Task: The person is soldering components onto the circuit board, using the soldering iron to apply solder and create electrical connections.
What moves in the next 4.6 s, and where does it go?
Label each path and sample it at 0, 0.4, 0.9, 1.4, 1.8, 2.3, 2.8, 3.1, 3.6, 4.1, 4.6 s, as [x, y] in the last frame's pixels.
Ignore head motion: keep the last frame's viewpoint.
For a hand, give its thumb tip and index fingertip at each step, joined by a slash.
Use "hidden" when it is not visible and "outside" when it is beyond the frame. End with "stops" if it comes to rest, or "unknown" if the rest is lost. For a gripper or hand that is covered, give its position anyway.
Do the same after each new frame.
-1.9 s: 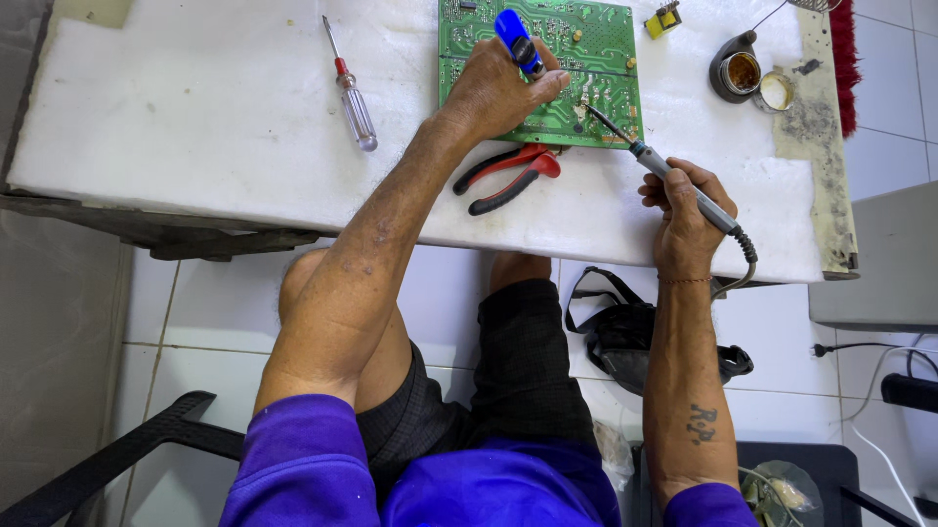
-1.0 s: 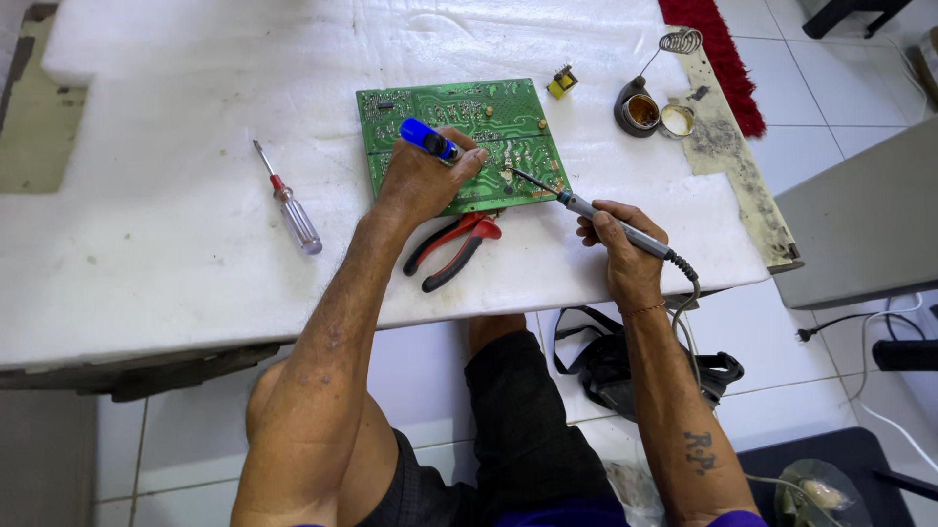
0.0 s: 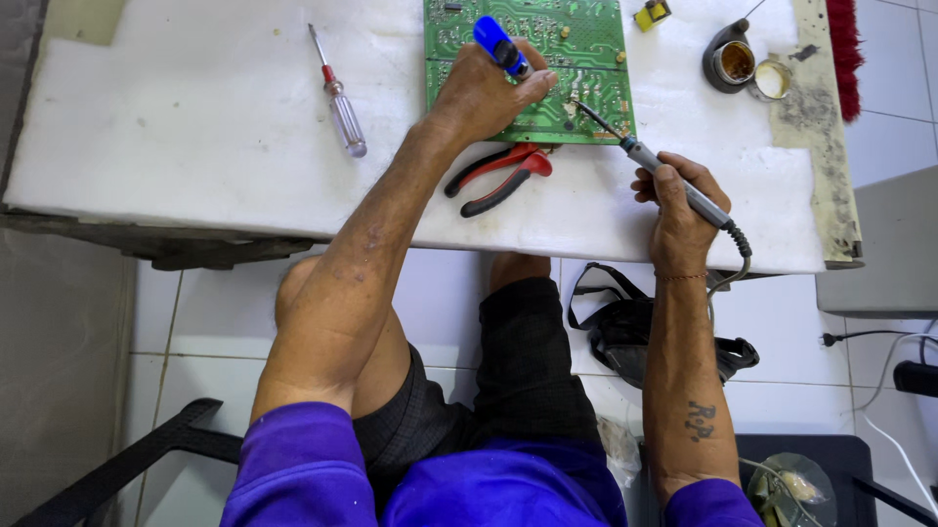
blue and silver desoldering pump: [511, 59] [512, 57] [513, 58] [512, 56] [512, 56] [511, 56] [512, 55] [510, 53] [512, 54] [512, 58] [512, 78]
right hand: [664, 167]/[660, 158] [664, 168]/[660, 157] [664, 167]/[660, 157] [665, 167]/[661, 156] [663, 168]/[660, 157] [663, 168]/[659, 158] [670, 160]/[666, 152] [675, 150]/[669, 145] [657, 167]/[655, 161] stops

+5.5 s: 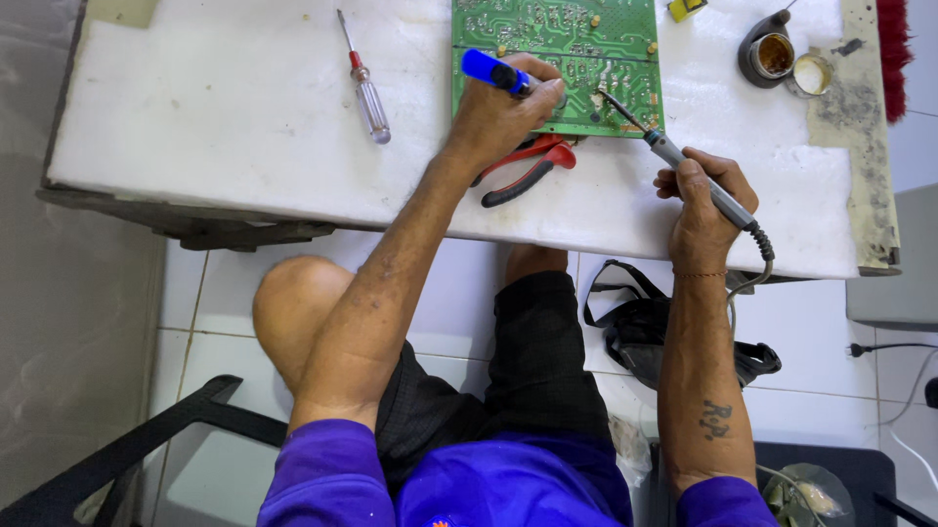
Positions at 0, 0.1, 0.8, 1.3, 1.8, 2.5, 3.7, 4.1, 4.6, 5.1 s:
blue and silver desoldering pump: [510, 79] [521, 91] [525, 94] [525, 99] [524, 97] [539, 80] [547, 62] [550, 66] [556, 70] [545, 45]
left hand: [561, 87]/[560, 93] [568, 94]/[567, 95] [569, 97]/[572, 96] [570, 99]/[572, 98] [569, 98]/[571, 96] [593, 76]/[593, 76] [582, 42]/[587, 58] [587, 46]/[588, 62] [591, 52]/[593, 69] [568, 20]/[593, 36]

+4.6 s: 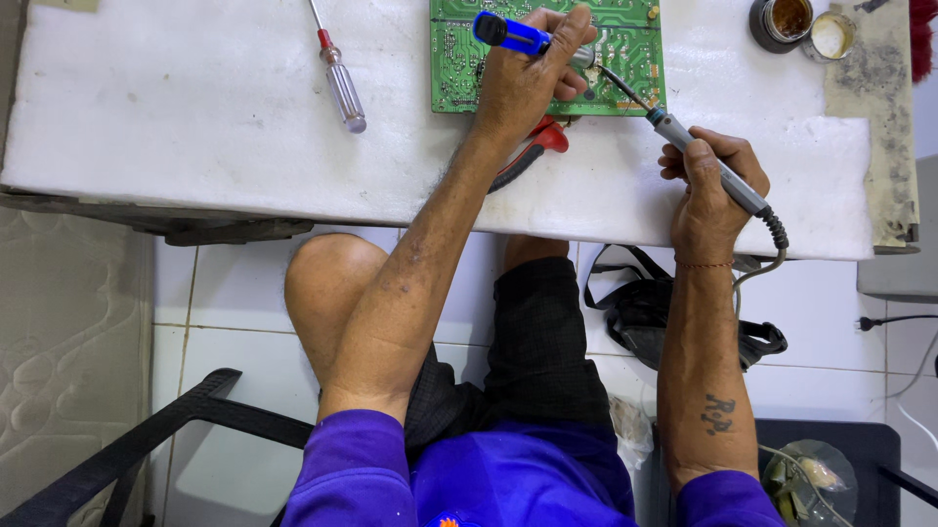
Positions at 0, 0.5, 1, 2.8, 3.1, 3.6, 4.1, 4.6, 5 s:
gray soldering iron: [689, 143] [688, 145] [688, 145] [690, 145] [693, 150] [695, 145] [678, 157] [674, 159] [656, 164]
blue and silver desoldering pump: [541, 42] [526, 15] outside [409, 208] [436, 180] [409, 119] [397, 126] stops
left hand: [579, 21]/[584, 39] outside/[581, 2] outside [412, 168]/[424, 186] [418, 146]/[442, 162] [396, 90]/[423, 90] [406, 100]/[416, 99] [398, 102]/[401, 103] [390, 100]/[397, 102]
right hand: [697, 146]/[691, 135] [695, 144]/[689, 135] [696, 146]/[690, 135] [698, 141]/[689, 143] [697, 144]/[687, 147] [699, 144]/[691, 130] [679, 157]/[679, 142] [674, 158]/[672, 145] [653, 162]/[657, 150]

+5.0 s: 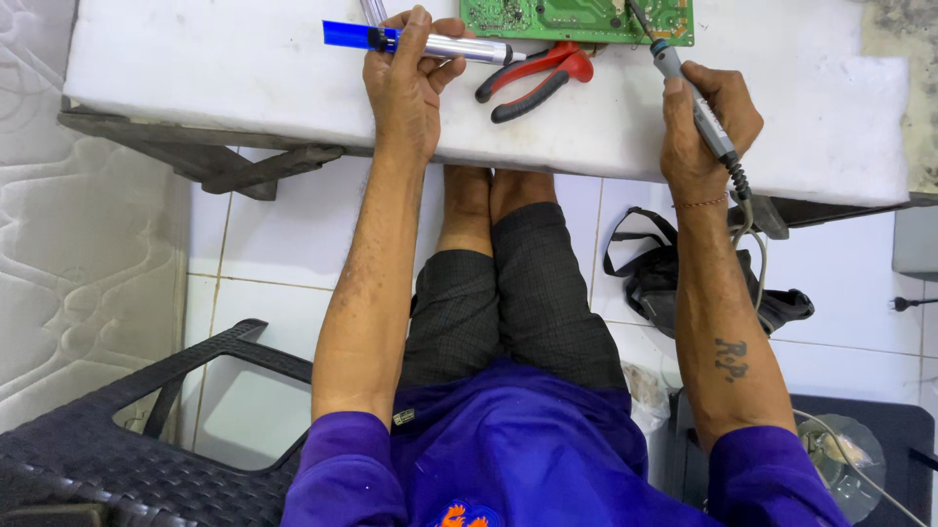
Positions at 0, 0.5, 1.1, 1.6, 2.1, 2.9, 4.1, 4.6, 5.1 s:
gray soldering iron: [683, 86] [673, 86] [665, 83] [664, 84] [665, 79] [662, 80] [666, 72] [649, 71] [651, 79]
blue and silver desoldering pump: [422, 44] outside outside outside outside outside outside outside outside
left hand: [421, 13]/[427, 21] outside outside outside/[524, 15] outside outside outside outside outside
right hand: [680, 81]/[684, 73] [675, 85]/[680, 76] [665, 90]/[674, 81] [663, 88]/[673, 82] [669, 87]/[677, 81] [661, 82]/[674, 85] [660, 76]/[679, 80] [634, 83]/[653, 70] [644, 91]/[655, 75]

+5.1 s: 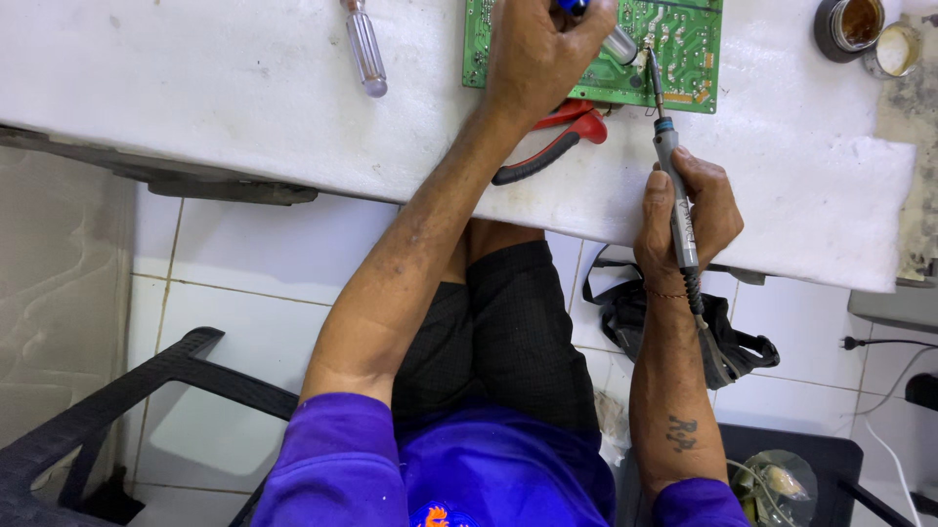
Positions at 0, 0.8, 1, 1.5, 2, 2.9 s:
gray soldering iron: [671, 164] [670, 163] [670, 163] [666, 161] [676, 159] [687, 143]
blue and silver desoldering pump: [592, 19] [571, 55] [572, 58] [573, 57] [571, 59] [557, 48]
left hand: outside/[573, 26] [607, 48]/[592, 60] [605, 53]/[593, 59] [605, 50]/[591, 62] [604, 57]/[594, 62] [591, 39]/[577, 46]
right hand: [663, 177]/[676, 159] [666, 175]/[673, 158] [668, 172]/[675, 157] [659, 171]/[669, 157] [675, 168]/[683, 153] [688, 144]/[692, 133]

